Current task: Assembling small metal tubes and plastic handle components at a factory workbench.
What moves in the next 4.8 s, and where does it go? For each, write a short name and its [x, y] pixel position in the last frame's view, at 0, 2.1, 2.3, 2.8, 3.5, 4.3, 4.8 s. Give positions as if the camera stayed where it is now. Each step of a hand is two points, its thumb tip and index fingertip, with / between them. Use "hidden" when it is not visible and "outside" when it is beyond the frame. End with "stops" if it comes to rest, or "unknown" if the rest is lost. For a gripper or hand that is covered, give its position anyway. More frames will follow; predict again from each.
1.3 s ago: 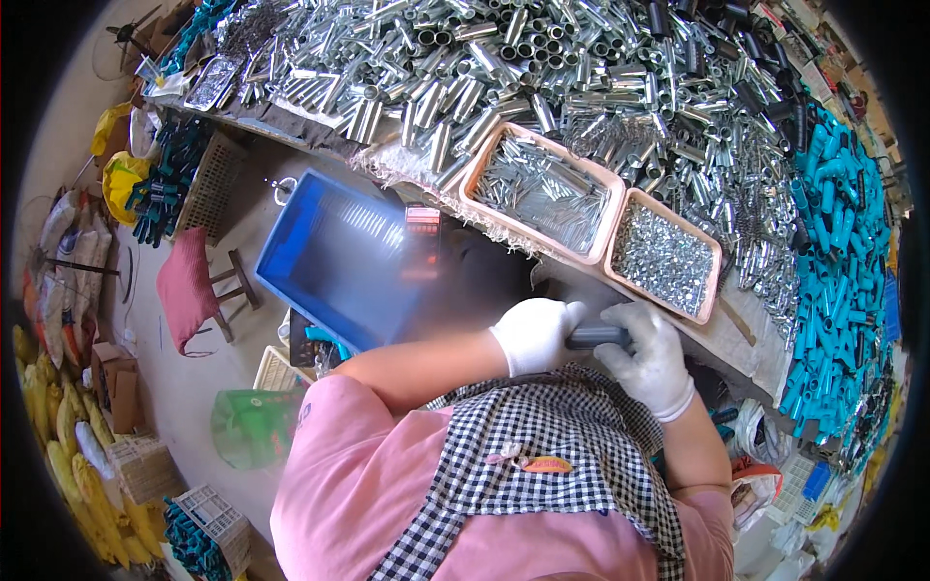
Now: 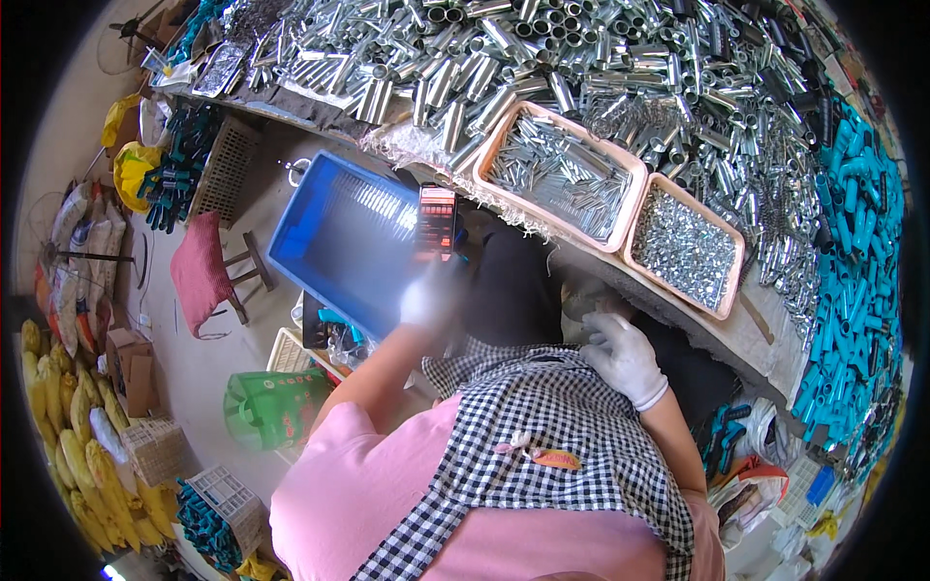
metal tube with black and teal grip: hidden [577, 322] [577, 326] [578, 323] [586, 320] [619, 356] [625, 323]
thin metal coil spring: hidden hidden hidden [767, 260] [781, 266] [717, 299] [659, 324]
left hand: [463, 286]/[449, 253] [573, 332]/[575, 300] [576, 336]/[580, 304] [567, 339]/[580, 302] [577, 334]/[589, 302] [596, 367]/[603, 346] [626, 344]/[625, 315]
right hand: [584, 353]/[588, 322] [767, 277]/[770, 266] [758, 280]/[760, 271] [763, 272]/[770, 268] [777, 273]/[777, 269] [639, 374]/[652, 336] [768, 308]/[775, 291]

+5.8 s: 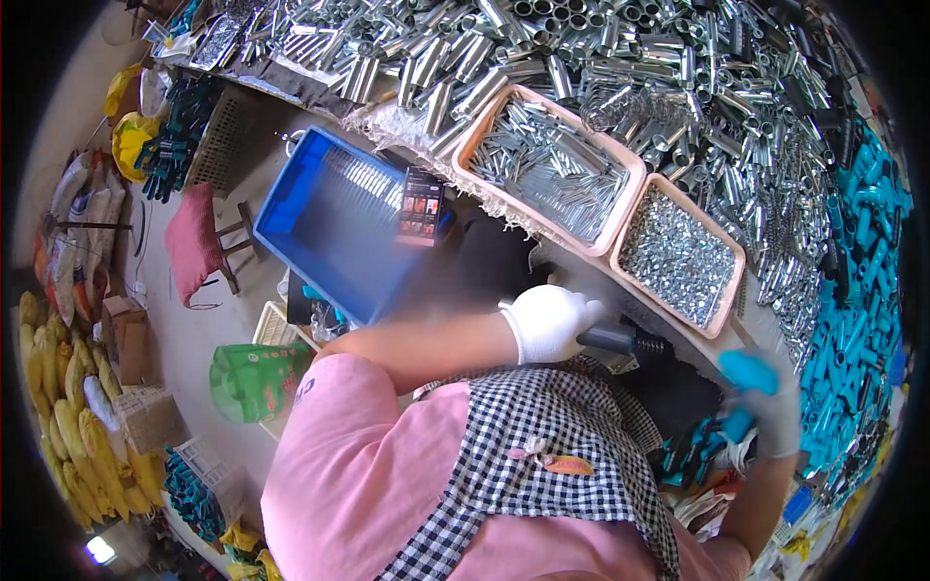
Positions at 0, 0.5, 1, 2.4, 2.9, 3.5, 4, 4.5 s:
metal tube with black and teal grip: [600, 337] [577, 385] [571, 315] [578, 377] [551, 375] [630, 263] [624, 357] [639, 388]
teal plastic pistol handle: [747, 382] [653, 412] [649, 403] [664, 404] [658, 370] [574, 391] hidden hidden
left hand: [581, 340]/[586, 320] [546, 391]/[553, 383] [573, 336]/[577, 312] [564, 366]/[567, 350] [537, 399]/[552, 380] [632, 227]/[639, 242] [635, 381]/[627, 367] [642, 403]/[657, 382]
right hand: [740, 389]/[745, 353] [628, 422]/[626, 408] [652, 378]/[633, 355] [729, 362]/[719, 317] [608, 423]/[618, 394] [589, 410]/[625, 353] [756, 271]/[766, 272] [771, 318]/[776, 306]

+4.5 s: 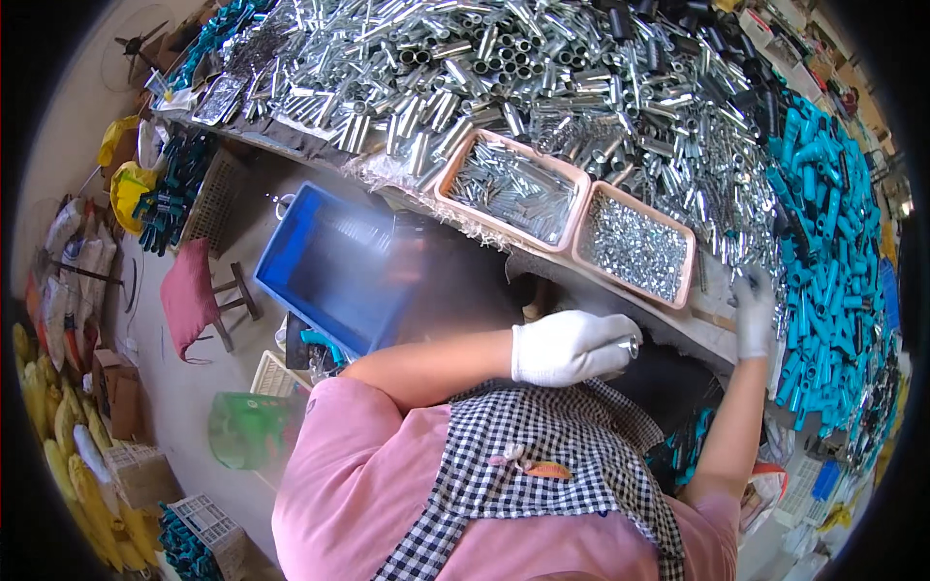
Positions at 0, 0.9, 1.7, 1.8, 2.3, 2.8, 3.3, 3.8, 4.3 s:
metal tube with black and teal grip: [616, 349] [615, 370] [616, 377] [616, 373] [602, 381] [603, 378] [616, 372] [617, 372] [608, 382]
short metal nozzle fitting: [744, 276] [654, 366] [658, 376] [658, 371] [631, 384] [635, 380] [655, 375] [651, 373] [649, 383]
left hand: [622, 358]/[632, 343] [627, 385]/[622, 363] [621, 399]/[625, 371] [622, 394]/[624, 367] [615, 404]/[617, 384] [617, 400]/[619, 380] [619, 390]/[618, 369] [623, 394]/[620, 370] [608, 400]/[603, 372]
right hand: [734, 283]/[737, 272] [645, 379]/[646, 366] [634, 390]/[651, 368] [632, 391]/[649, 349] [635, 414]/[633, 405] [632, 404]/[635, 392] [641, 392]/[646, 358] [639, 389]/[649, 360] [652, 385]/[659, 385]

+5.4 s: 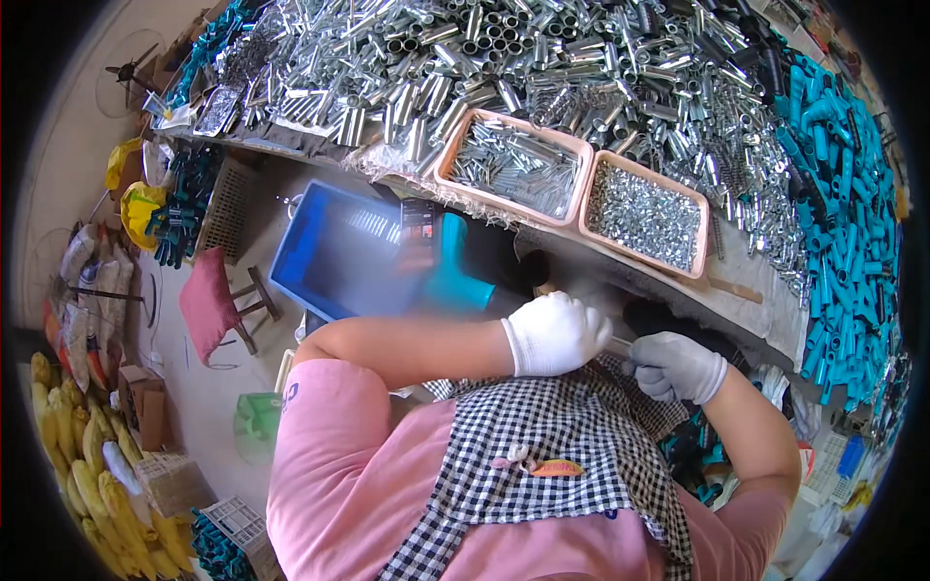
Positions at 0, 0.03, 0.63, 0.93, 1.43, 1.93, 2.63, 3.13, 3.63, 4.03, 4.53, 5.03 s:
metal tube with black and teal grip: [559, 322] [560, 323] [549, 363] [577, 363] [580, 355] [542, 336] [537, 356] [557, 329] [557, 365] [580, 345] [610, 289] [609, 302]
teal plastic pistol handle: [450, 276] [450, 276] [438, 367] [440, 349] [444, 321] [447, 297] [427, 369] [442, 303] [447, 372] [461, 284] hidden hidden
left hand: [587, 345]/[595, 320] [589, 344]/[596, 319] [591, 374]/[578, 393] [578, 378]/[568, 360] [583, 371]/[568, 356] [573, 359]/[564, 343] [585, 360]/[569, 387] [575, 348]/[570, 321] [592, 372]/[577, 386] [583, 364]/[586, 339] [613, 315]/[623, 293] [622, 319]/[620, 302]
right hand: [631, 353]/[631, 374] [630, 354]/[632, 374] [634, 375]/[635, 356] [604, 385]/[613, 381] [618, 368]/[623, 349] [609, 365]/[618, 376] [623, 360]/[609, 347] [616, 346]/[614, 340] [626, 375]/[627, 353] [630, 352]/[628, 380] [747, 262]/[755, 246] [756, 241]/[753, 222]

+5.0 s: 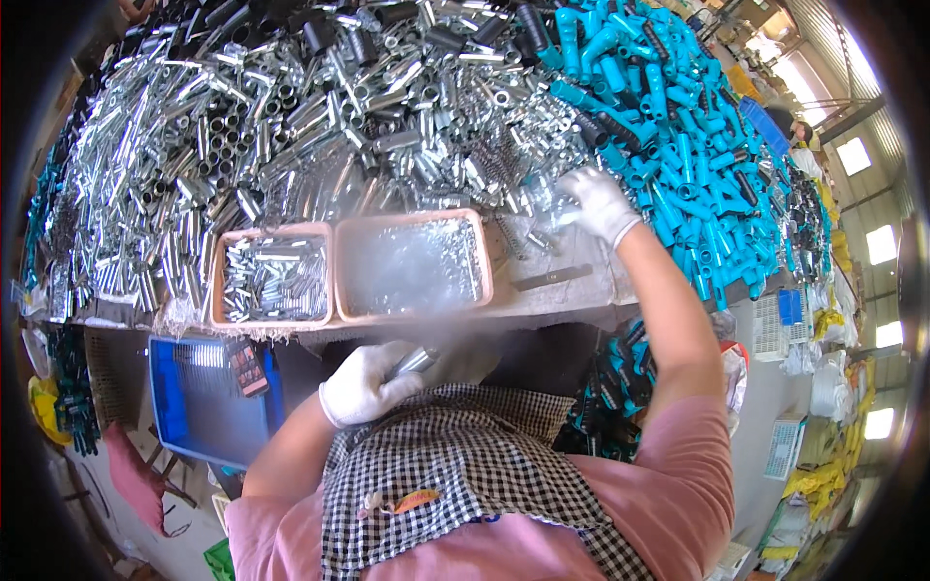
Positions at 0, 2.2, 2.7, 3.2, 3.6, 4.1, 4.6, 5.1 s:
metal tube with black and teal grip: [403, 370] [427, 438] [400, 453] [410, 421] [376, 404] [390, 446] [418, 403] [410, 420]
teal plastic pistol handle: hidden [326, 481] [310, 491] [291, 443] [279, 404] [299, 485] [286, 403] [303, 469]
short metal nozzle fitting: hidden [490, 421] [462, 435] [460, 414] [451, 401] [462, 425] [461, 395] [452, 416]
left hand: [419, 383]/[417, 362] [447, 450]/[441, 437] [432, 452]/[421, 462] [423, 434]/[406, 416] [414, 410]/[401, 396] [429, 445]/[423, 457] [426, 418]/[411, 396] [416, 439]/[419, 420]
right hand: [570, 209]/[560, 191] [491, 434]/[492, 415] [467, 435]/[451, 421] [451, 432]/[460, 412] [456, 398]/[467, 421] [468, 430]/[462, 412] [453, 412]/[460, 399] [450, 431]/[464, 412]

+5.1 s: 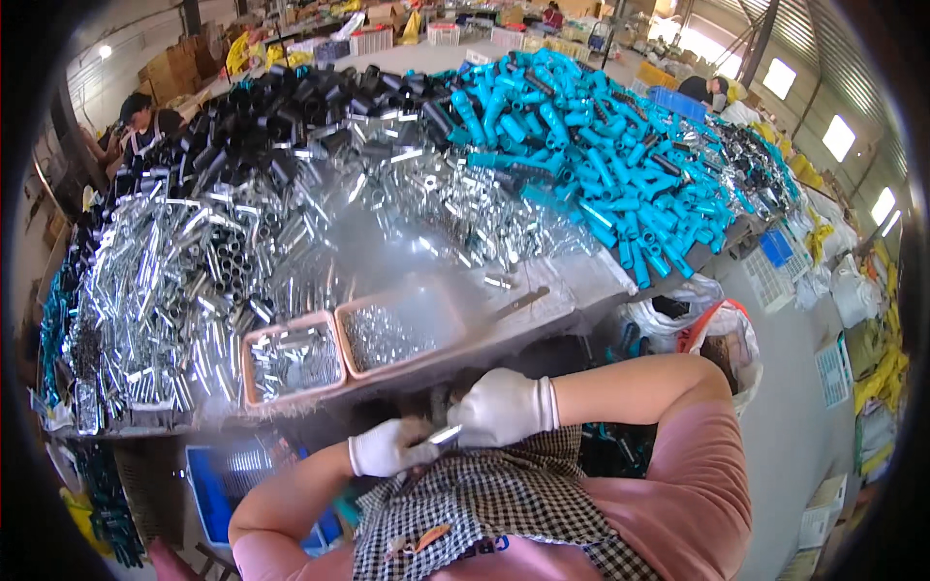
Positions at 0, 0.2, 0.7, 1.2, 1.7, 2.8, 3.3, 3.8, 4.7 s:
metal tube with black and teal grip: [429, 443] [416, 429] [426, 439] [404, 430] hidden [441, 397] [451, 388] [436, 387] [441, 400]
teal plastic pistol handle: [346, 508] [315, 439] [316, 436] [317, 433] [417, 483] [432, 440] [422, 451] [419, 448] [434, 445]
short metal nozzle fitting: [462, 428] [463, 427] [464, 424] [473, 421] hidden hidden hidden [576, 266] hidden
left hand: [438, 457]/[439, 446] [445, 434]/[435, 412] [443, 447]/[430, 435] [445, 438]/[427, 425] [484, 467]/[502, 466] [462, 390]/[462, 372] [464, 402]/[463, 385] [464, 391]/[449, 398] [471, 388]/[435, 397]
right hand: [464, 442]/[471, 423] [462, 418]/[472, 429] [463, 431]/[462, 417] [460, 423]/[476, 438] [539, 542]/[521, 507] [458, 343]/[463, 371] [461, 384]/[469, 360] [561, 274]/[565, 260] [584, 245]/[588, 248]

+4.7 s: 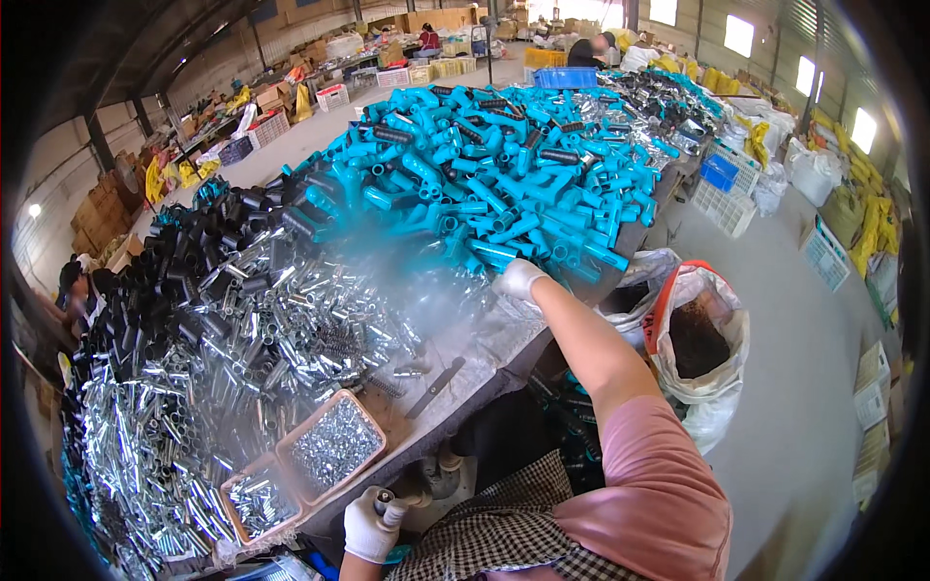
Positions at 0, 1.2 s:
metal tube with black and teal grip: [391, 513] [415, 526]
left hand: [410, 499]/[390, 507] [430, 530]/[412, 517]
right hand: [501, 291]/[508, 290] [417, 532]/[417, 505]

